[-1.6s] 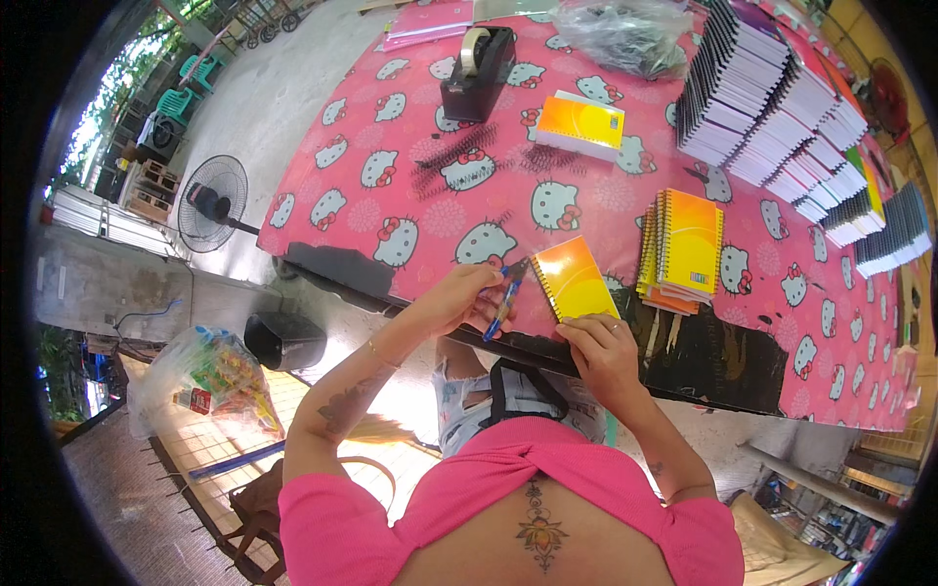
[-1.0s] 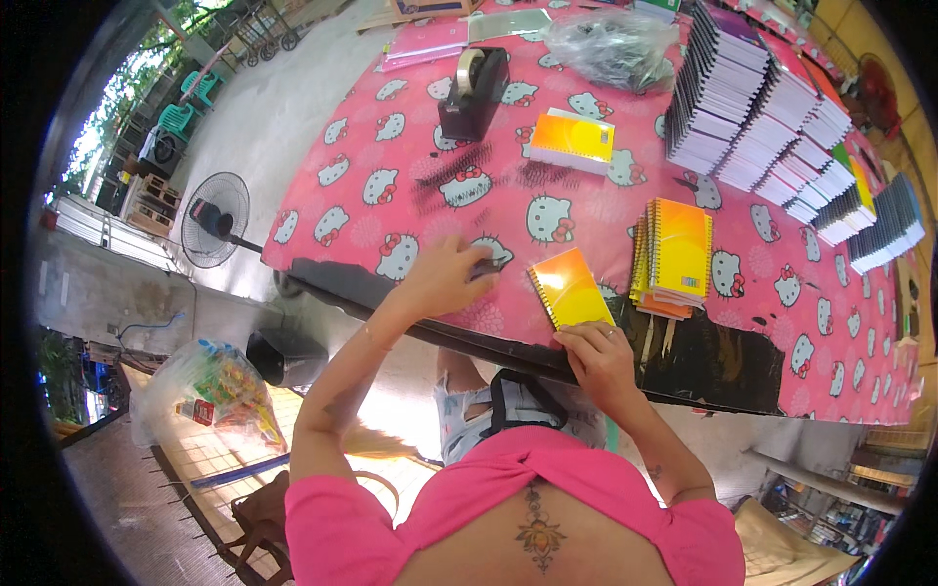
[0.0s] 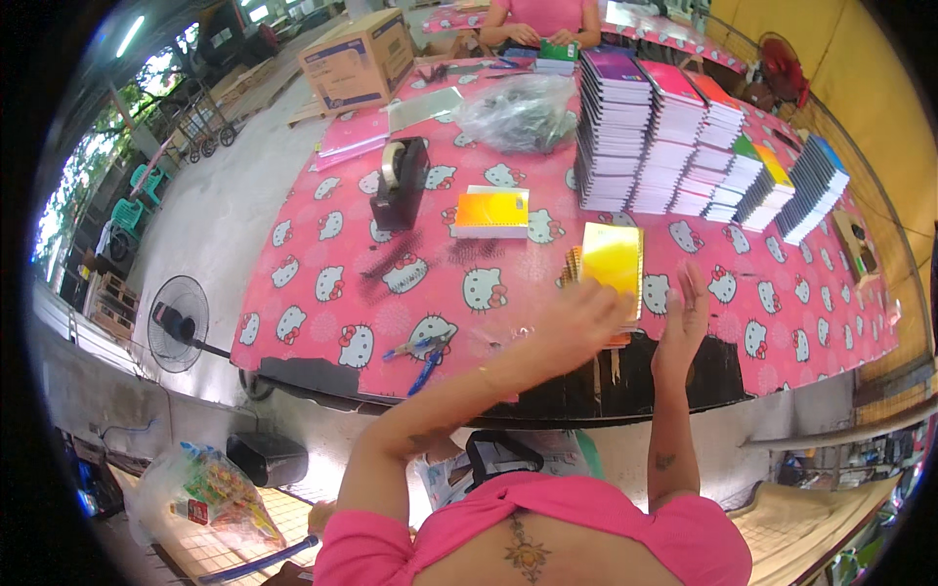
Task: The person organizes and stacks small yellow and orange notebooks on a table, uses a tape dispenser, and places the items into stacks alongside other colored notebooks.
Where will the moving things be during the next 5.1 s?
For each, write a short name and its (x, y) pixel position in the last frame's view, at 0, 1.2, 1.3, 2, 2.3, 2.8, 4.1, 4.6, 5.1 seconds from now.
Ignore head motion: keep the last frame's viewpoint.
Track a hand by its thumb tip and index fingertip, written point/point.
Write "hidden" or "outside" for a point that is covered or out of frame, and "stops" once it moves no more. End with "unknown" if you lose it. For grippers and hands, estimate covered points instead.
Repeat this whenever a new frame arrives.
yellow-orange notebook: (492, 209) (518, 353) (523, 355) (524, 352) (523, 352) (520, 357) (524, 355) (523, 363) (521, 363)
black spiral coil: hidden hidden hidden (459, 348) (457, 344) (467, 346) (492, 332) (491, 337) (491, 341)
left hand: (622, 329)/(627, 302) (503, 354)/(492, 322) (496, 357)/(480, 324) (463, 352)/(464, 344) (461, 347)/(459, 336) (469, 355)/(474, 334) (516, 396)/(493, 344) (517, 398)/(497, 347) (521, 390)/(497, 338)
right hand: (673, 292)/(690, 267) (536, 360)/(541, 343) (532, 361)/(534, 348) (535, 361)/(527, 344) (534, 362)/(526, 346) (534, 365)/(526, 352) (536, 360)/(529, 340) (524, 372)/(512, 349) (520, 371)/(512, 355)

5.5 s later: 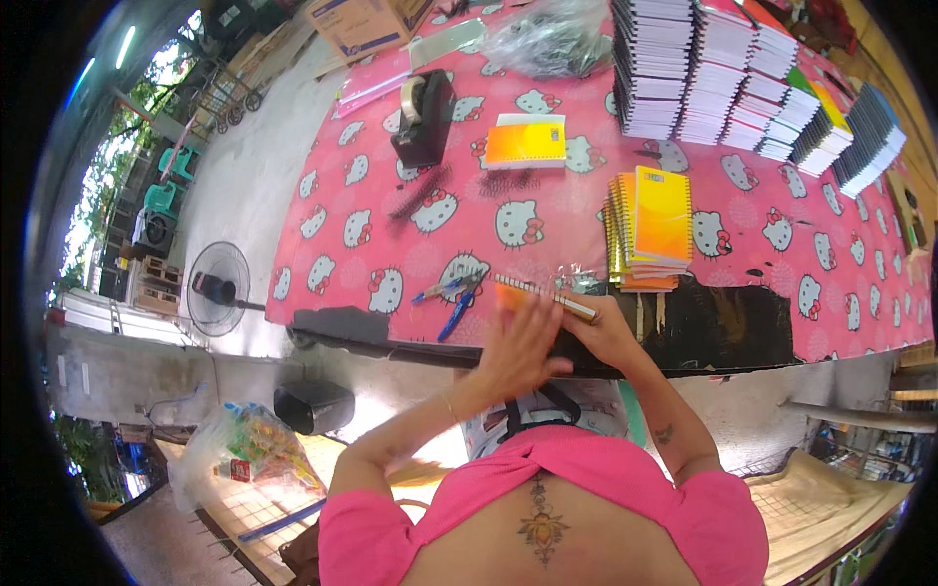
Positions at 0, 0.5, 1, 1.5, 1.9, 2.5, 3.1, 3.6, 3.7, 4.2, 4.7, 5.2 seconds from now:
blue-handled pliers: (456, 296) (456, 296) (456, 296) (456, 296) (456, 296) (508, 312) (504, 304) (502, 309) (503, 309) (510, 286) (444, 284) (444, 284)
yellow-orange notebook: (544, 299) (540, 304) (573, 314) (573, 328) (584, 314) (570, 293) (571, 294) (572, 294) (571, 293) (571, 294) (677, 201) (659, 214)
black spiral coil: (525, 286) (521, 295) hidden hidden hidden (542, 303) (542, 303) (542, 303) (542, 303) (542, 303) (650, 206) hidden
left hand: (573, 361)/(554, 299) (583, 354)/(566, 293) (568, 318)/(569, 303) (566, 326)/(574, 305) (563, 314)/(569, 287) (501, 291)/(508, 299) (514, 284)/(518, 302) (504, 284)/(513, 301) (504, 283)/(513, 299) (513, 297)/(508, 281) (551, 235)/(547, 201) (528, 175)/(535, 160)
right hand: (558, 318)/(547, 296) (558, 329)/(551, 307) (593, 319)/(589, 299) (597, 320)/(597, 314) (586, 319)/(579, 295) (582, 341)/(563, 314) (582, 343)/(564, 314) (582, 343)/(565, 313) (582, 343)/(564, 313) (583, 343)/(564, 314) (656, 271)/(655, 229) (612, 307)/(611, 275)

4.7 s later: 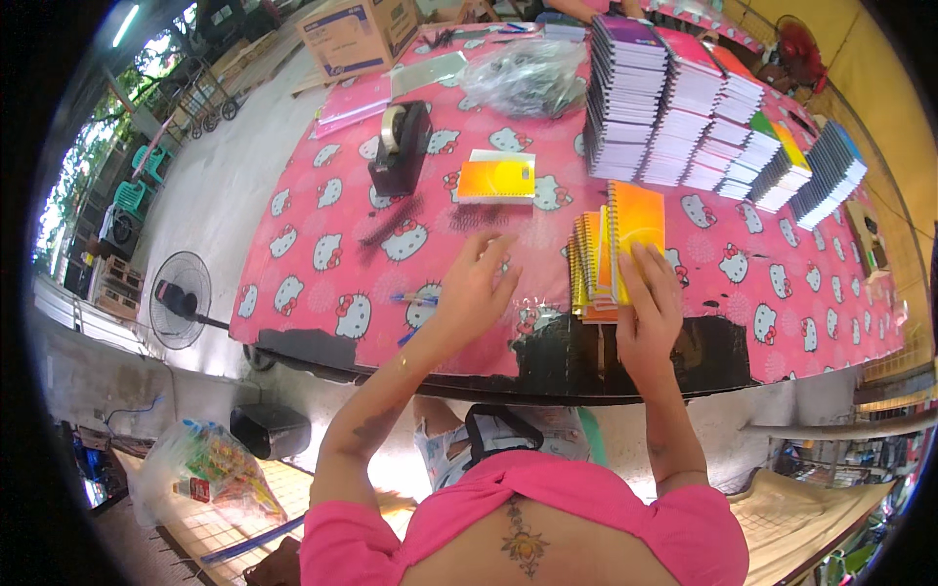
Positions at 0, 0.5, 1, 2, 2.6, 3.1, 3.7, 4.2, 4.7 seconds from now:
yellow-orange notebook: (638, 237) (619, 250) stops
yellow-orange notebook: (497, 179) (499, 180) (545, 336) (523, 320) (523, 325) (517, 341) (523, 339) (518, 330) (509, 338)
black spiral coil: hidden hidden hidden (457, 312) (458, 313) (477, 315) (489, 319) (477, 315) (472, 330)
left hand: (517, 267)/(515, 235) (495, 209)/(503, 196) (523, 336)/(538, 310) (460, 324)/(462, 305) (462, 312)/(462, 302) (495, 348)/(479, 312) (506, 346)/(465, 291) (516, 375)/(497, 329) (527, 372)/(492, 319)
right hand: (616, 302)/(616, 263) (574, 336)/(575, 306) (553, 338)/(561, 309) (537, 331)/(533, 317) (537, 334)/(533, 323) (529, 343)/(526, 327) (533, 342)/(529, 325) (529, 337)/(522, 320) (518, 346)/(508, 325)

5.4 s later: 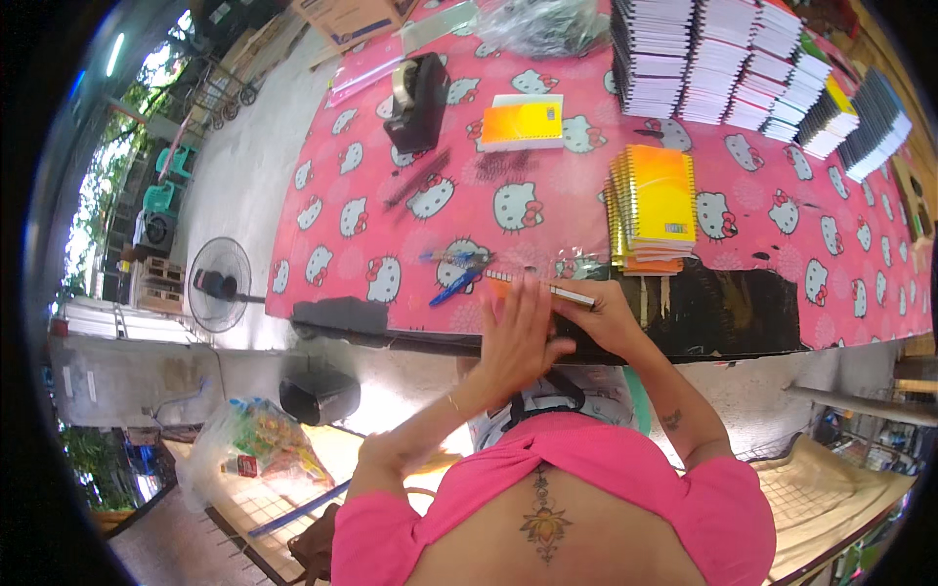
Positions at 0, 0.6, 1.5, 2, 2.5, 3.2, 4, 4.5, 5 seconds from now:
blue-handled pliers: (459, 272) (459, 272) (459, 272) (459, 272) (504, 295) (502, 292) (467, 277) (430, 268) (430, 268)
yellow-orange notebook: (547, 292) (528, 295) (573, 308) (575, 254) (570, 272) (571, 274) (570, 273) (654, 224) (681, 166)
black spiral coil: (523, 281) (525, 288) (546, 277) (559, 270) (546, 288) (546, 288) (546, 288) (647, 234) hidden
left hand: (575, 343)/(538, 282) (583, 356)/(555, 290) (567, 307)/(569, 290) (487, 263)/(478, 229) (499, 273)/(509, 287) (496, 270)/(507, 288) (461, 262)/(459, 241) (533, 159)/(529, 132) (635, 199)/(647, 148)
right hand: (554, 306)/(544, 286) (553, 318)/(548, 297) (591, 298)/(591, 293) (592, 307)/(578, 276) (585, 325)/(570, 294) (587, 324)/(570, 295) (586, 322)/(570, 293) (667, 275)/(669, 243) (724, 195)/(714, 163)

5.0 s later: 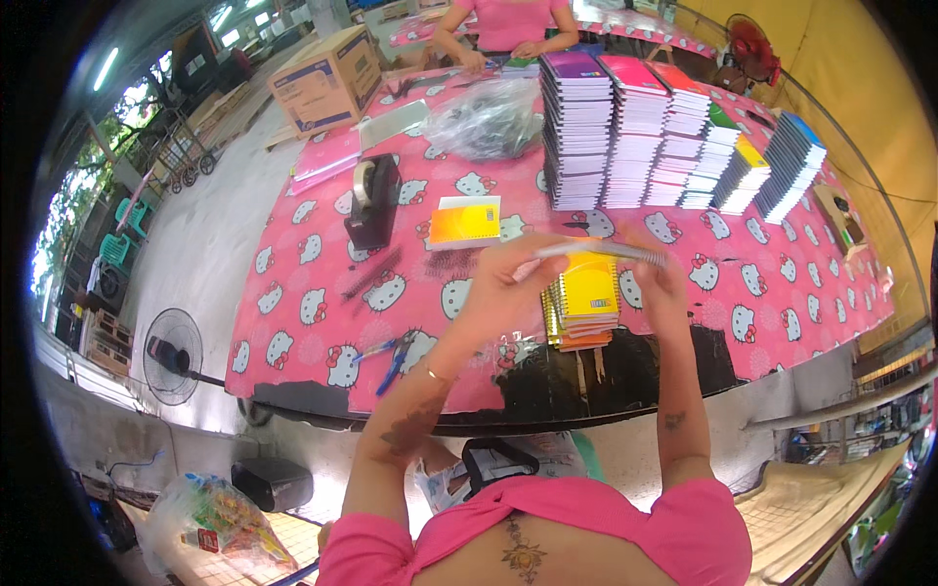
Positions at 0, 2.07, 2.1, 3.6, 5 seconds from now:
stack of yellow-orange spiral notebooks: (582, 300) (578, 354) (576, 354) (769, 187) (738, 139)
left hand: (561, 285)/(568, 241) (539, 313)/(563, 311) (539, 314)/(562, 312) (623, 319)/(620, 304) (614, 329)/(615, 318)
right hand: (637, 269)/(627, 244) (564, 393)/(634, 328) (563, 393)/(632, 329) (791, 212)/(785, 208) (779, 143)/(765, 150)

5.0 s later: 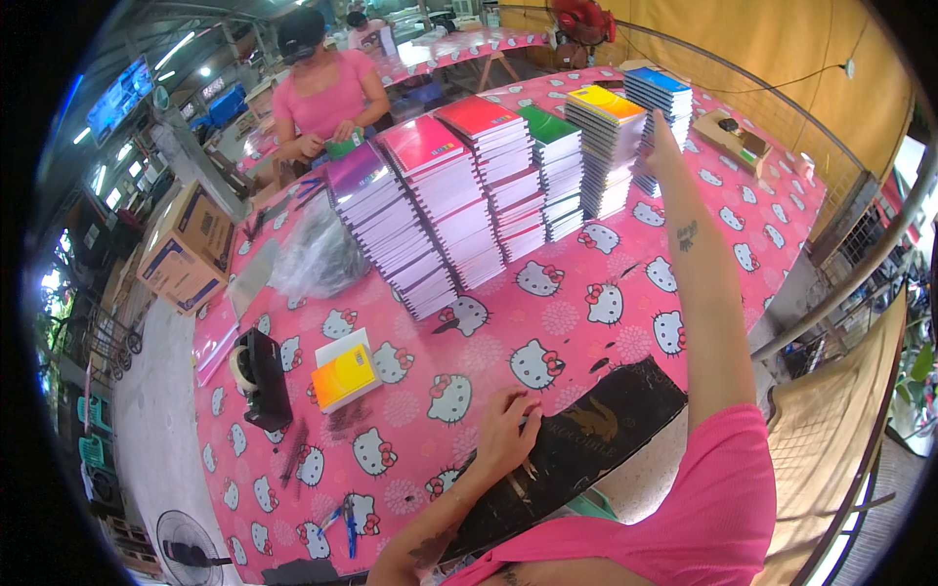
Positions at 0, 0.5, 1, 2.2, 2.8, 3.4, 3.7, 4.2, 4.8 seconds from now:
yellow-orange notebook: (343, 375) (343, 375) (343, 375) (343, 375) (343, 375) (348, 372) (349, 374) (456, 465) (442, 483)
left hand: (540, 413)/(537, 402) (551, 417)/(546, 403) (554, 418)/(549, 401) (549, 416)/(544, 400) (552, 412)/(548, 400) (380, 382)/(372, 367) (375, 394)/(372, 378) (319, 431)/(306, 421) (317, 441)/(309, 436)
right hand: (654, 109)/(642, 122) (653, 163)/(634, 165) (648, 166)/(630, 171) (649, 125)/(632, 138) (577, 162)/(601, 139) (546, 254)/(551, 222) (460, 407)/(439, 375) (478, 460)/(473, 446) (457, 483)/(444, 469)

